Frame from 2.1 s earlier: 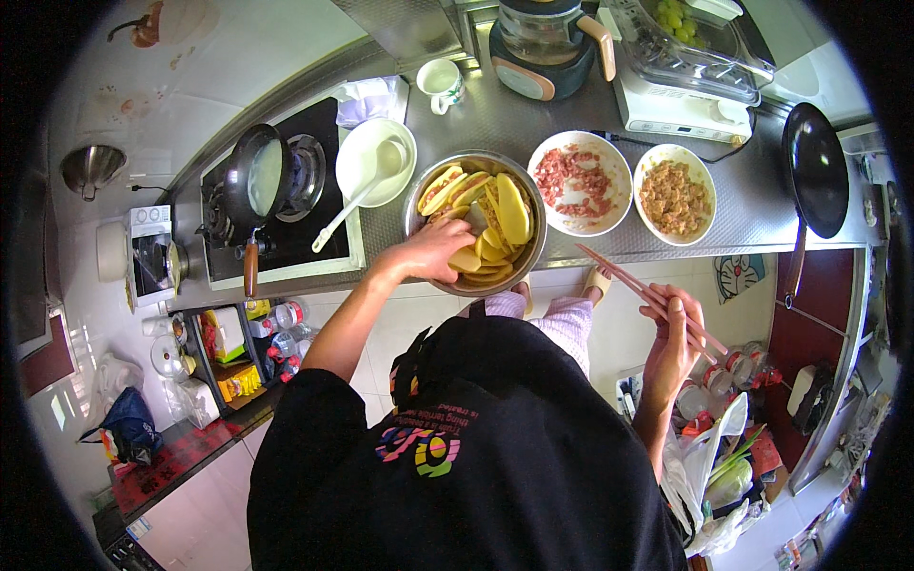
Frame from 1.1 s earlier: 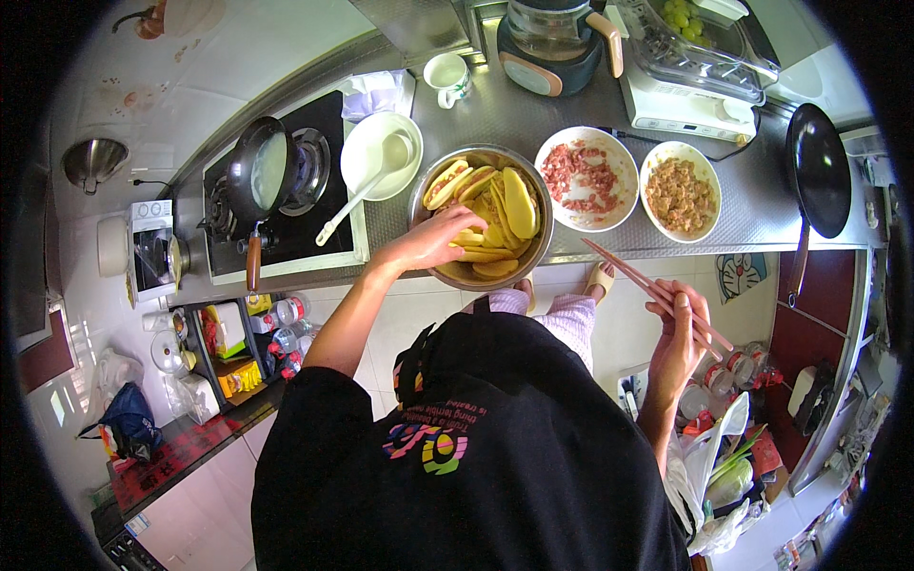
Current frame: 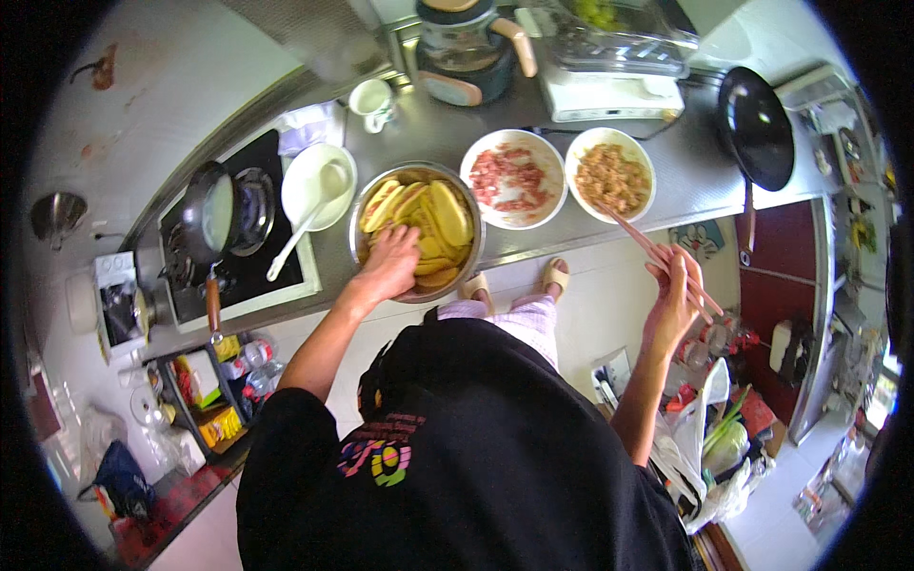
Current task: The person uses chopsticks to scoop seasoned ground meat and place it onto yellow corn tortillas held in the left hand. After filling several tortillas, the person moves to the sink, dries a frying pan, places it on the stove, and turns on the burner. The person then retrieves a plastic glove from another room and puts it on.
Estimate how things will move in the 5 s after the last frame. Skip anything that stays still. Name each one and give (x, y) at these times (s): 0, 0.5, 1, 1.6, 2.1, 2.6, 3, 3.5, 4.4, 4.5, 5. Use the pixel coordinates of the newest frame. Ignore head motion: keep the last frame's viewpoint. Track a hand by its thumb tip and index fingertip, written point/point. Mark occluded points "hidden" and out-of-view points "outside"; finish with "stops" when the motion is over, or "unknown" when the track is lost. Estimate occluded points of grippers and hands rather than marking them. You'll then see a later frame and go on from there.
pair of reddish wooden chopsticks: (661, 260) (661, 227) (661, 220) (665, 209) (672, 206) (674, 212) (690, 213) (694, 228) (691, 240) (682, 246) (696, 247)
yellow split slice pocket: (393, 246) (402, 262) (515, 240) (571, 236) (582, 219) (579, 217) (585, 196) (618, 187) (624, 158) stops
left hand: (405, 270)/(410, 259) (389, 282)/(379, 270) (504, 239)/(514, 236) (567, 227)/(569, 211) (571, 217)/(585, 197) (577, 222)/(577, 198) (588, 203)/(579, 172) (603, 189)/(603, 159) (603, 168)/(605, 131) stops
right hand: (680, 259)/(673, 246) (666, 221)/(661, 208) (670, 211)/(661, 204) (682, 207)/(669, 198) (691, 206)/(676, 195) (690, 213)/(679, 202) (710, 216)/(697, 203) (698, 226)/(690, 212) (688, 266)/(697, 256) (678, 269)/(684, 263) (691, 273)/(702, 267)

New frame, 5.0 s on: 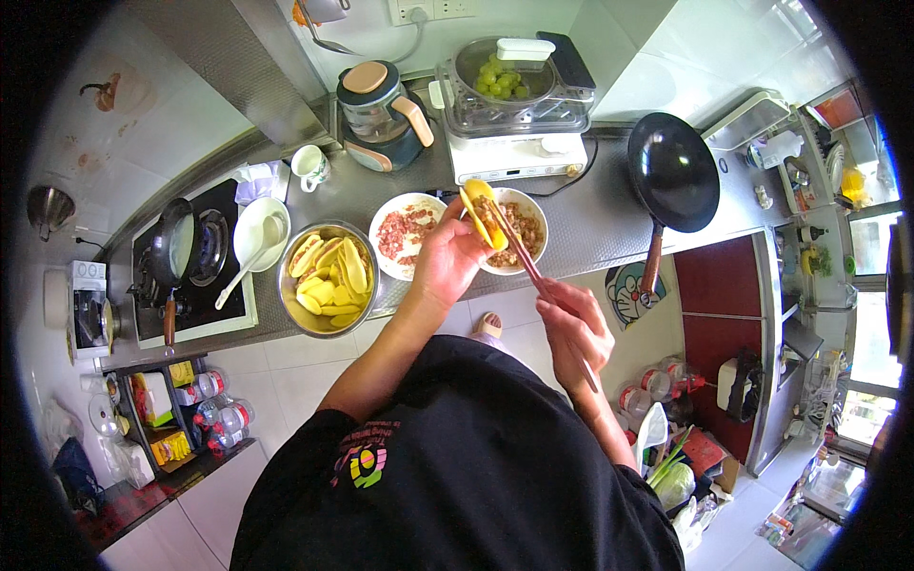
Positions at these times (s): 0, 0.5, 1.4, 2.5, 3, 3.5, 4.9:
pair of reddish wooden chopsticks: (540, 287) (565, 287) (583, 264) (551, 283) (558, 279) (551, 299) (537, 296)
yellow split slice pocket: (484, 214) (445, 212) (471, 259) (489, 238) (488, 236) (478, 226) (444, 250)
left hand: (463, 224)/(474, 192) (433, 223)/(438, 193) (453, 264)/(461, 229) (469, 248)/(480, 214) (470, 246)/(480, 212) (460, 230)/(469, 204) (447, 251)/(455, 220)
right hand: (539, 311)/(541, 304) (575, 304)/(574, 293) (600, 262)/(593, 248) (562, 288)/(555, 277) (564, 284)/(558, 274) (554, 303)/(553, 295) (555, 295)/(553, 285)

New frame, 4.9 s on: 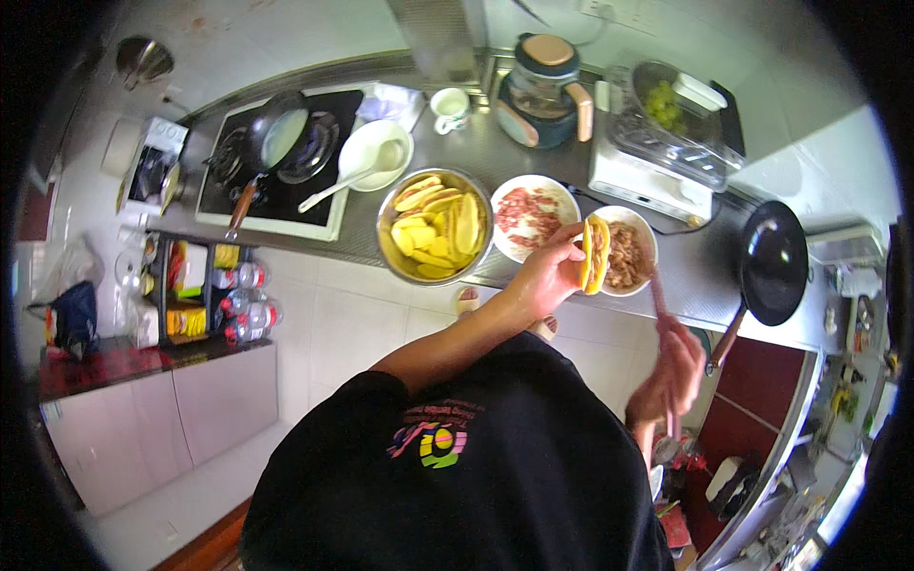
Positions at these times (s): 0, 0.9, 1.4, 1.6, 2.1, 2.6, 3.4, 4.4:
pair of reddish wooden chopsticks: (664, 335) (652, 290) (663, 290) (665, 291) (671, 296) (671, 296) (671, 296) hidden
yellow split slice pocket: (594, 254) (427, 243) (452, 244) (452, 244) (452, 244) hidden hidden hidden
left hand: (575, 251)/(590, 224) (430, 245)/(427, 230) (431, 265)/(434, 251) (470, 274)/(477, 260) (496, 282)/(510, 259) (563, 326)/(551, 348) (733, 473)/(733, 471) (827, 379)/(827, 378)
right hand: (664, 337)/(667, 328) (660, 294)/(658, 283) (672, 286)/(664, 279) (651, 286)/(643, 280) (637, 282)/(630, 278) (590, 382)/(583, 379) (660, 482)/(658, 476) (806, 411)/(802, 406)

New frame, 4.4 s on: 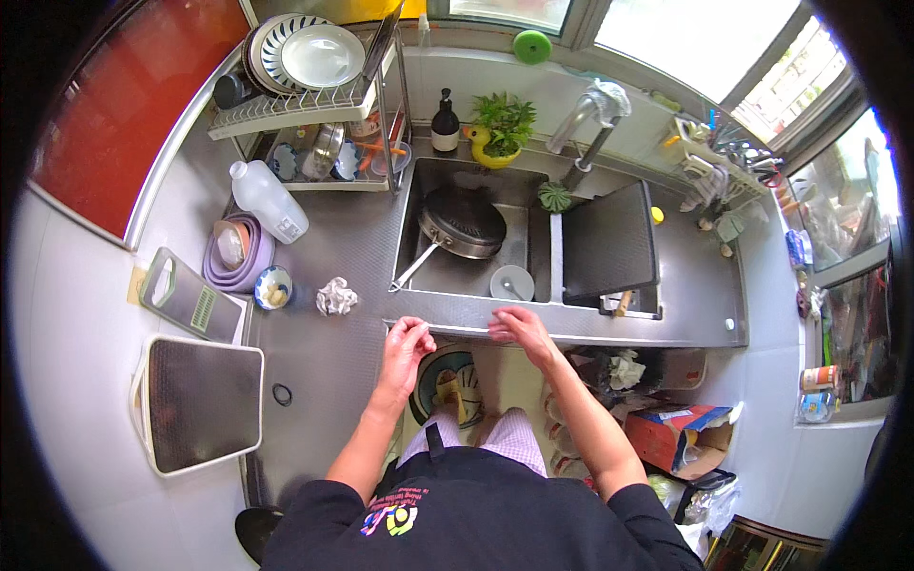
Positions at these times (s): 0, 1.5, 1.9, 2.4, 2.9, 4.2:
steel frying pan with dark interior: (463, 221) (720, 350) (681, 329) (669, 314) (673, 313) (679, 307)
left hand: (422, 326)/(421, 328) (463, 246)/(460, 248) (470, 241)/(468, 243) (491, 242)/(489, 243) (503, 218)/(506, 223) (518, 219)/(510, 207)
right hand: (498, 313)/(490, 313) (674, 431)/(671, 444) (646, 391)/(649, 398) (644, 374)/(648, 377) (650, 371)/(655, 377) (572, 154)/(575, 161)

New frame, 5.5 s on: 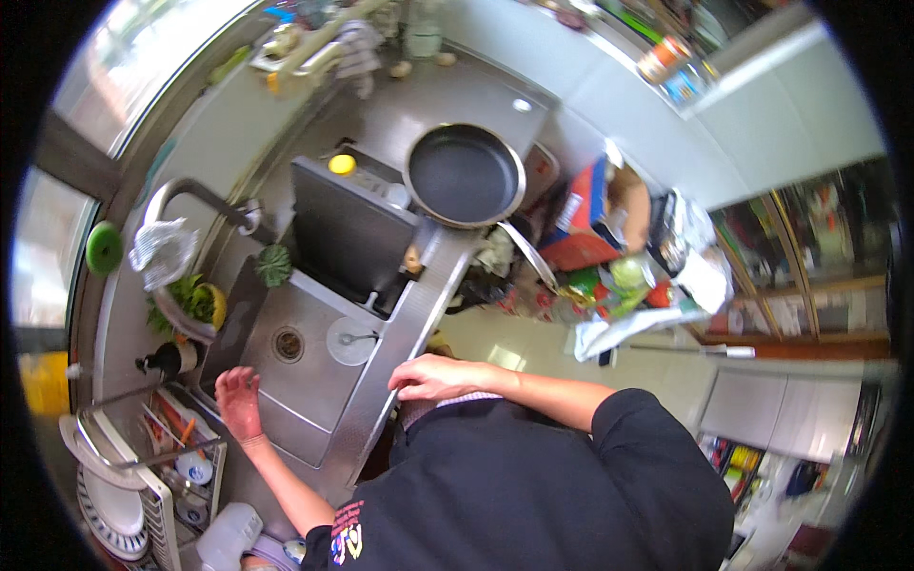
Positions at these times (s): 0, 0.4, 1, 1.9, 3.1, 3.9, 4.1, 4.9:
steel frying pan with dark interior: (464, 176) (464, 176) (464, 176) (464, 176) (464, 176) (464, 176) (464, 176) (638, 218)
white towel: (628, 328) (628, 328) (602, 330) (673, 369) (642, 347) (637, 344) (645, 315) (645, 315)
left hand: (243, 385)/(251, 379) (262, 400)/(249, 393) (527, 383)/(522, 364) (696, 422)/(703, 411) (686, 346)/(693, 334) (616, 352)/(619, 347) (538, 334)/(538, 329) (776, 459)/(743, 456)
right hand: (401, 397)/(393, 388) (546, 360)/(539, 360) (560, 353)/(563, 359) (663, 380)/(658, 366) (702, 353)/(695, 343) (683, 327)/(680, 328) (627, 293)/(628, 284) (635, 356)/(638, 355)

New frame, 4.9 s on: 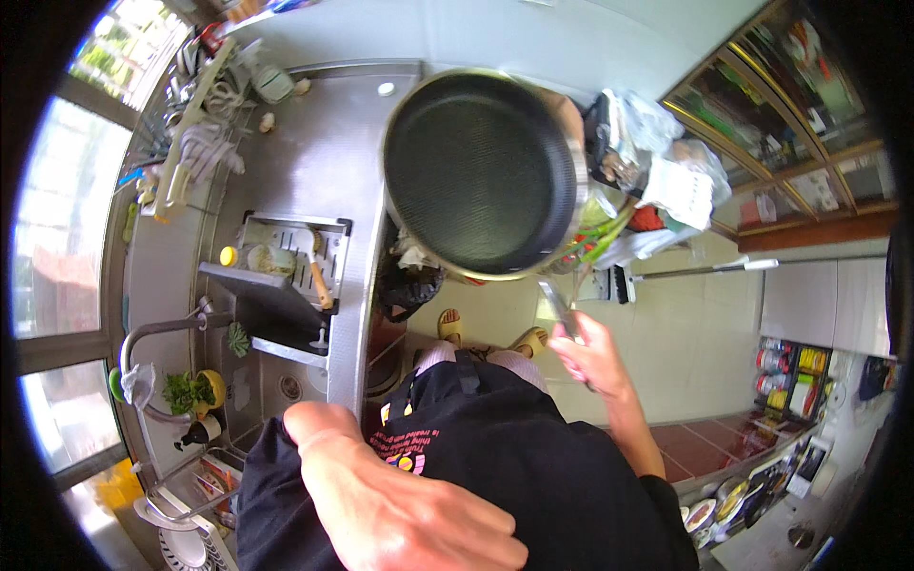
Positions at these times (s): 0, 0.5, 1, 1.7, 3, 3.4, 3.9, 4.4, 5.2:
steel frying pan with dark interior: (483, 174) (817, 337) (808, 400) (824, 445) (781, 497) (779, 492) (776, 489) (772, 489) (765, 490)
left hand: outside (757, 521)/(743, 504) (827, 380)/(815, 376) (825, 379)/(823, 376) (820, 417)/(819, 415) (818, 425)/(815, 424) (815, 427)/(813, 426) stops
right hand: (554, 342)/(561, 339) (741, 429)/(741, 428) (763, 439)/(759, 441) (803, 451)/(800, 452) (788, 472)/(788, 470) (789, 464)/(788, 462) (790, 460)/(789, 457) (789, 459)/(787, 456) (756, 478)/(752, 475)

